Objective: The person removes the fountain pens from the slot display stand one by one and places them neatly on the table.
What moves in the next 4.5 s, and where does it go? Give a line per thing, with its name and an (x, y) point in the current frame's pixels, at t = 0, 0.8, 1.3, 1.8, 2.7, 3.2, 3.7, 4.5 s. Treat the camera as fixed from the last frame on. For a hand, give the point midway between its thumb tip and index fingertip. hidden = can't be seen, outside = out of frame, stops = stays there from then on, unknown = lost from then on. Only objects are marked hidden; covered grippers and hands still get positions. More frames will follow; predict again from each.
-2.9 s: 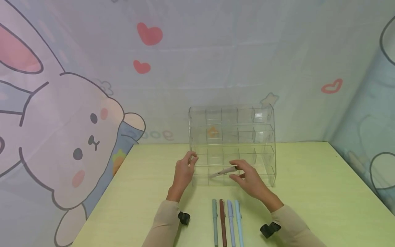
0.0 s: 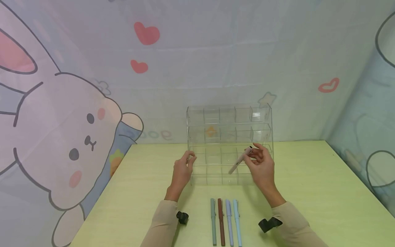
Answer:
beige fountain pen: (241, 160) (248, 162) (251, 163) (252, 164) (254, 171) (254, 178) (252, 192) (250, 207)
right hand: (244, 148) (249, 148) (250, 148) (251, 148) (251, 152) (251, 157) (244, 169) (241, 184)

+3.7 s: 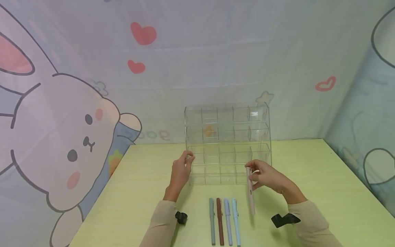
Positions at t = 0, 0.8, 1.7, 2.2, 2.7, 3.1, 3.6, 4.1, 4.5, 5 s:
beige fountain pen: (251, 191) (248, 206) (245, 214) (243, 217) (243, 218) (246, 220) (245, 221) stops
right hand: (242, 168) (239, 183) (236, 191) (235, 195) (236, 197) stops

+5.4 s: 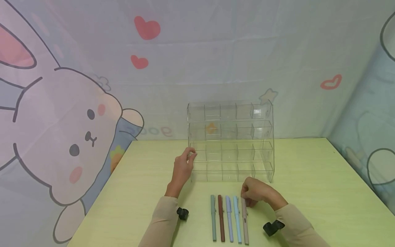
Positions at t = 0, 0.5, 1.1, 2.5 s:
right hand: (239, 194) (240, 192) (246, 180) (272, 144)

